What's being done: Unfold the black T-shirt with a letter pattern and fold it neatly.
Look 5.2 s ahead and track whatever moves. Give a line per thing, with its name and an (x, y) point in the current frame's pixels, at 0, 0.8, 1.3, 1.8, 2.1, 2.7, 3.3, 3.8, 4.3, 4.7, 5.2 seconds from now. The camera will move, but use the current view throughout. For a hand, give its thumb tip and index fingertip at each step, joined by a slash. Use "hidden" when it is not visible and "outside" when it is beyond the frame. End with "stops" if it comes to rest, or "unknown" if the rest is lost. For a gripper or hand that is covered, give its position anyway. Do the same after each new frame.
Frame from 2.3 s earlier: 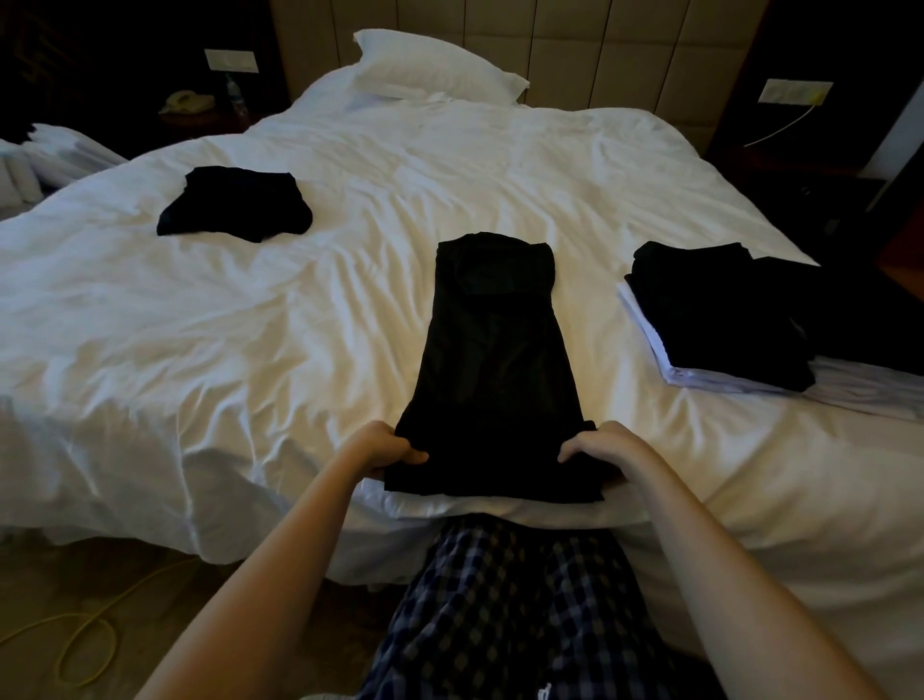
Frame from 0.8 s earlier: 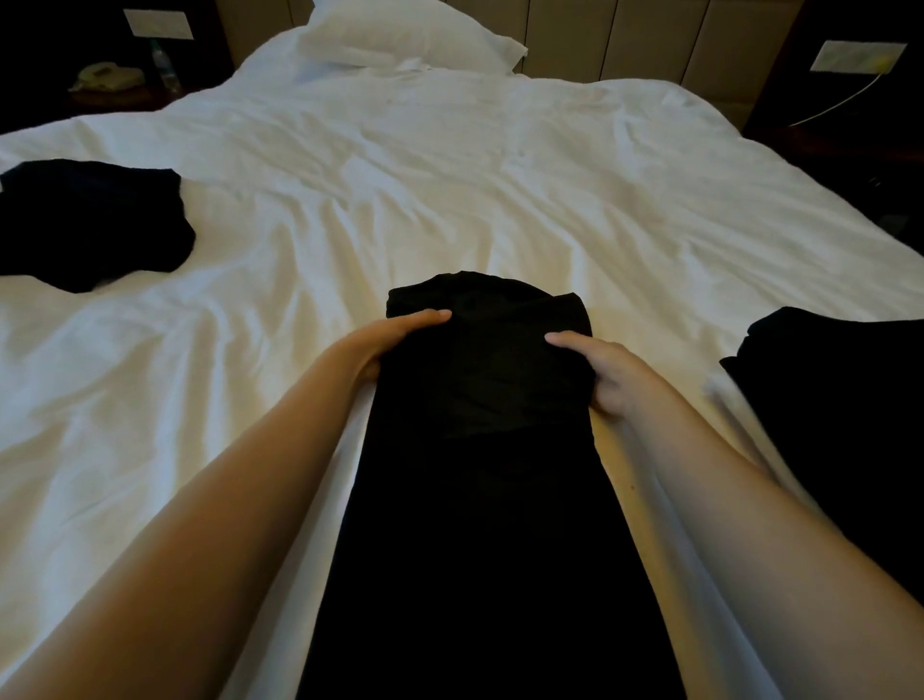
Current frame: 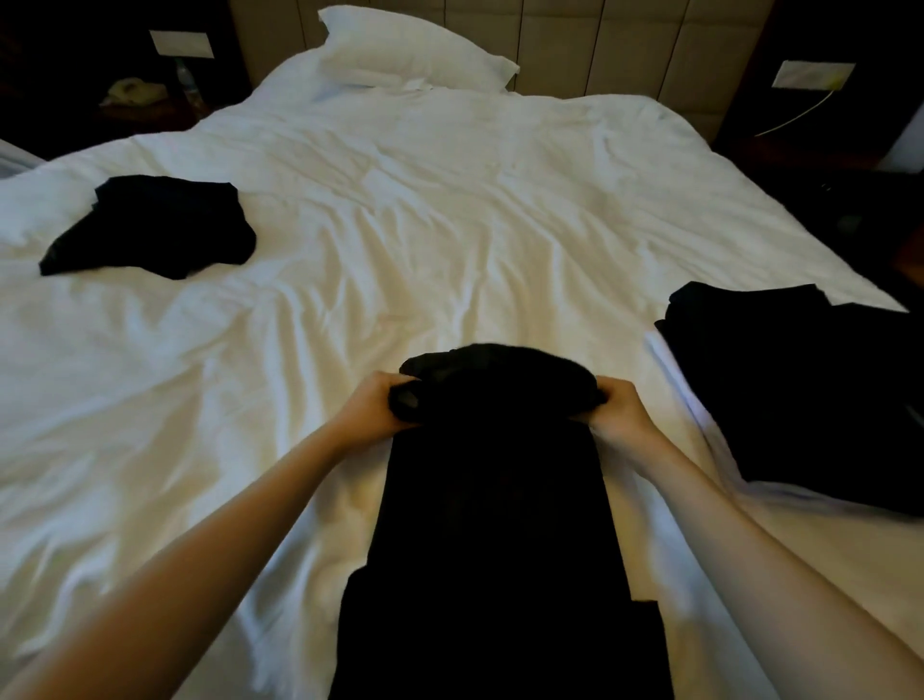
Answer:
black letter-pattern T-shirt: (498, 520) (495, 546) (495, 516) (503, 438) (502, 508) (500, 507) (501, 510) (507, 544) (595, 526) outside outside
left hand: (438, 424)/(436, 407) (402, 401)/(408, 378) (445, 390)/(434, 379) (421, 367)/(424, 341) (376, 484)/(426, 495) (476, 471)/(472, 418) (419, 470)/(386, 432) (424, 563)/(437, 564) (497, 497)/(484, 449) (737, 355)/(717, 312) outside
right hand: (563, 410)/(578, 403) (556, 422)/(545, 398) (542, 421)/(550, 402) (581, 388)/(576, 359) (622, 490)/(575, 482) (522, 467)/(534, 418) (568, 486)/(626, 458) (574, 524)/(561, 512) (658, 493)/(689, 511) outside outside

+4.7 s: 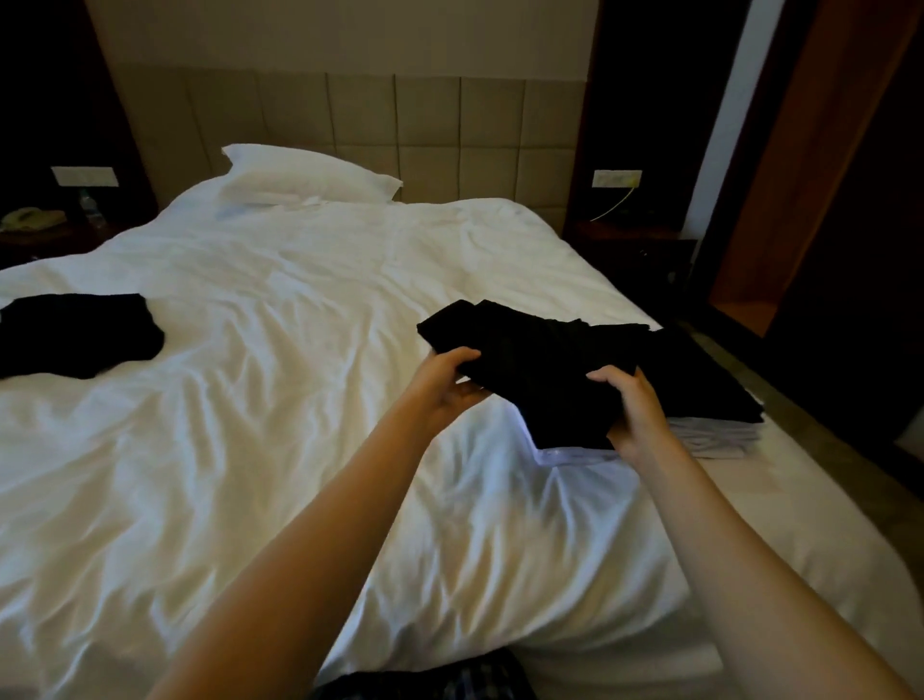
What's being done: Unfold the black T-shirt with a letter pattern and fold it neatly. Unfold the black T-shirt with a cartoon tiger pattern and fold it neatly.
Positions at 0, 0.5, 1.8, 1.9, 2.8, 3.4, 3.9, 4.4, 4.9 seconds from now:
black letter-pattern T-shirt: (531, 361) (676, 342) (685, 364) stops
black Tigger T-shirt: (75, 333) (75, 333) (75, 333) (75, 333) (75, 333) (75, 333) (75, 333) (80, 344) (99, 372)
left hand: (479, 358)/(475, 337) (623, 316)/(625, 311) (541, 327)/(531, 303) (509, 336)/(502, 311) (219, 404)/(212, 382) (135, 402)/(123, 390) (110, 375)/(90, 376) (175, 393)/(170, 408) (251, 455)/(240, 468)
right hand: (584, 375)/(591, 357) (710, 354)/(734, 335) (592, 330)/(603, 317) (562, 339)/(570, 325) (274, 406)/(275, 389) (183, 409)/(181, 397) (174, 395)/(167, 383) (180, 388)/(181, 386) (247, 425)/(237, 426)

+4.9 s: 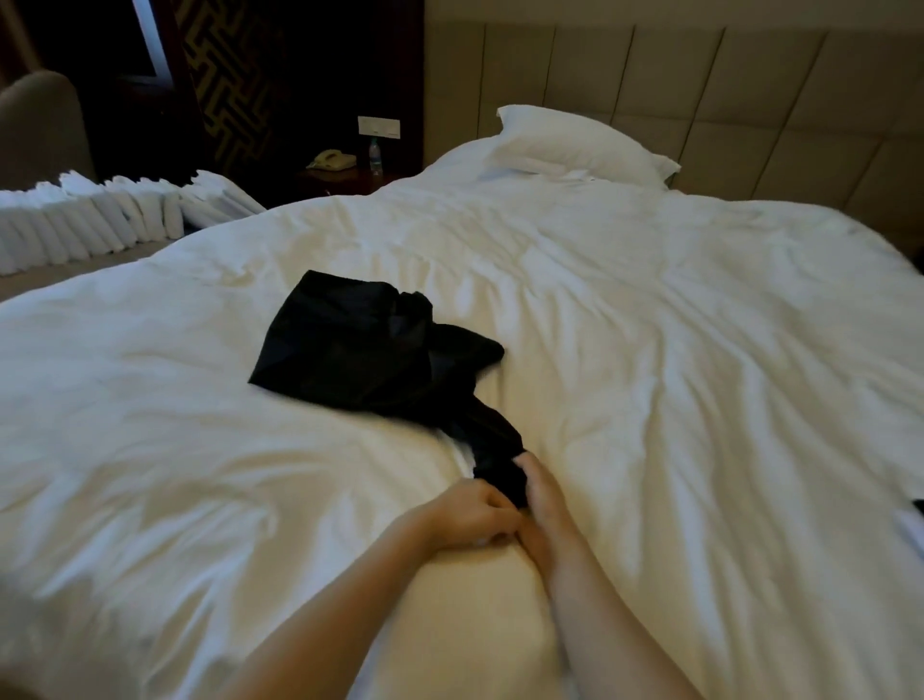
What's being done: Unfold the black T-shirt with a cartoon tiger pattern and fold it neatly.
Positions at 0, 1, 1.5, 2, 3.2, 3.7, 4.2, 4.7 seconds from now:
black Tigger T-shirt: (387, 358) (585, 581) outside outside (869, 639) outside outside outside
left hand: (516, 527)/(504, 547) (649, 685)/(648, 646) outside outside outside unknown
right hand: (505, 464)/(494, 460) outside outside outside unknown

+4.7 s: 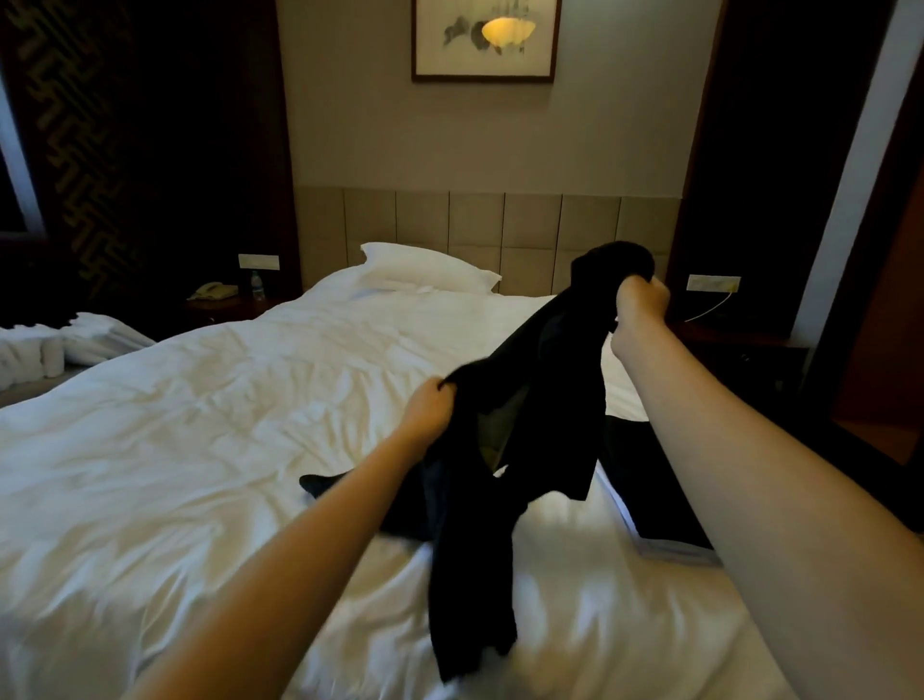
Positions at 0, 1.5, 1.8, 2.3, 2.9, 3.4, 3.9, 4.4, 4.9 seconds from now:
black Tigger T-shirt: (505, 433) (472, 520) (456, 527) (456, 538) (444, 518) stops
left hand: (447, 385)/(453, 394) (417, 429)/(414, 381) (385, 467)/(395, 432) (367, 428)/(368, 431) (348, 395)/(348, 392) (379, 421)/(379, 412) (421, 477)/(419, 463) (380, 540)/(373, 522) (348, 564)/(351, 547)
right hand: (628, 286)/(629, 268) (572, 390)/(573, 390) (548, 414)/(548, 412) (502, 409)/(508, 416) (496, 380)/(501, 386) (491, 407)/(499, 394) (434, 469)/(433, 452) (457, 527)/(467, 502) (442, 585)/(440, 549)

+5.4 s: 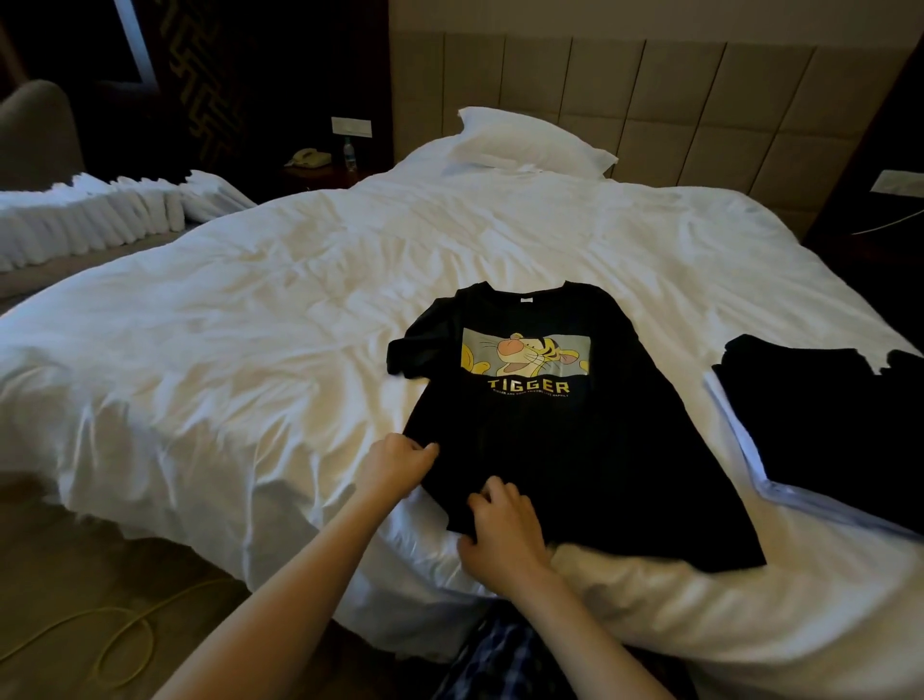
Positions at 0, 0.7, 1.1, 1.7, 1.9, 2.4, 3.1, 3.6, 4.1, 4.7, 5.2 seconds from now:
black Tigger T-shirt: (541, 426) (530, 439) (532, 440) (534, 438) (539, 446) (536, 448) (544, 474) (545, 463) (543, 465) (534, 445) (518, 442)
left hand: (430, 445)/(421, 471) (387, 493)/(369, 489) (484, 510)/(481, 475) (556, 511)/(562, 500) (566, 514)/(579, 495) (565, 506)/(573, 494) (584, 663)/(611, 686) (602, 526)/(620, 531) (555, 426)/(557, 417) (493, 353)/(495, 347) (417, 340)/(420, 358)
right hand: (465, 525)/(466, 504) (485, 517)/(472, 519) (574, 499)/(573, 491) (705, 522)/(709, 528) (735, 532)/(744, 536) (669, 536)/(670, 541) (755, 586)/(785, 585) (741, 549)/(757, 503) (623, 419)/(659, 415) (607, 380)/(617, 361) (505, 387)/(509, 378)

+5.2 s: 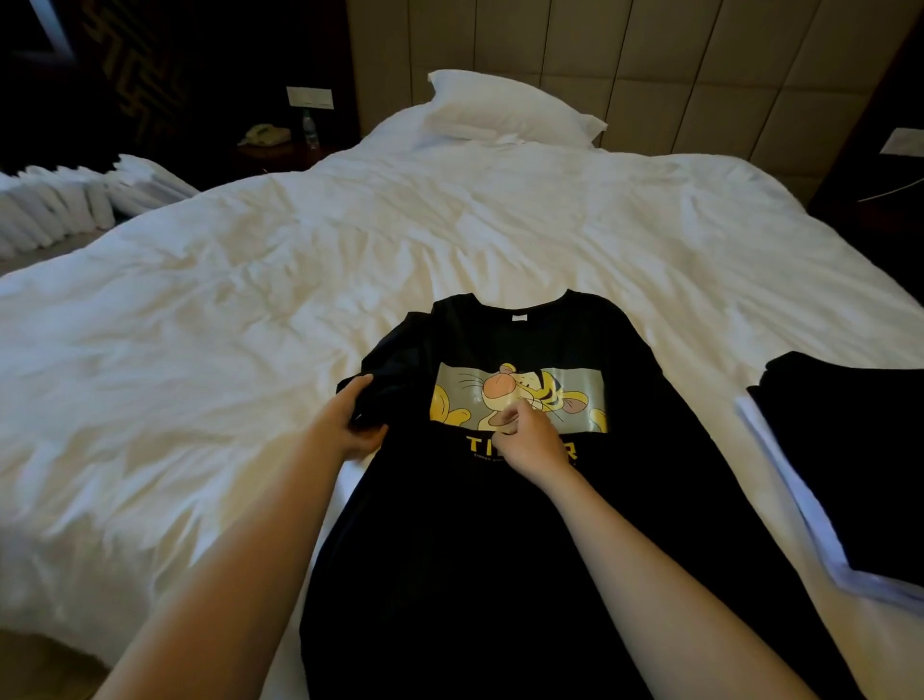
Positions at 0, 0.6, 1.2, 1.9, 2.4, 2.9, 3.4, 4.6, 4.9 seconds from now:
black Tigger T-shirt: (513, 505) (515, 479) (513, 468) (521, 478) (529, 480) (542, 510) (545, 499) stops
left hand: (376, 377)/(382, 399) (514, 360)/(533, 350) (441, 329)/(439, 339) (472, 363)/(462, 339) (492, 374)/(485, 349) (566, 438)/(539, 403) (606, 411)/(609, 399) (631, 437)/(611, 416) (621, 417)/(617, 416)
right hand: (493, 435)/(498, 421) (537, 364)/(520, 374) (462, 372)/(466, 383) (502, 397)/(506, 394) (538, 426)/(542, 426) (607, 424)/(617, 413) (706, 419)/(699, 405) (649, 430)/(640, 408) (640, 405)/(639, 384)

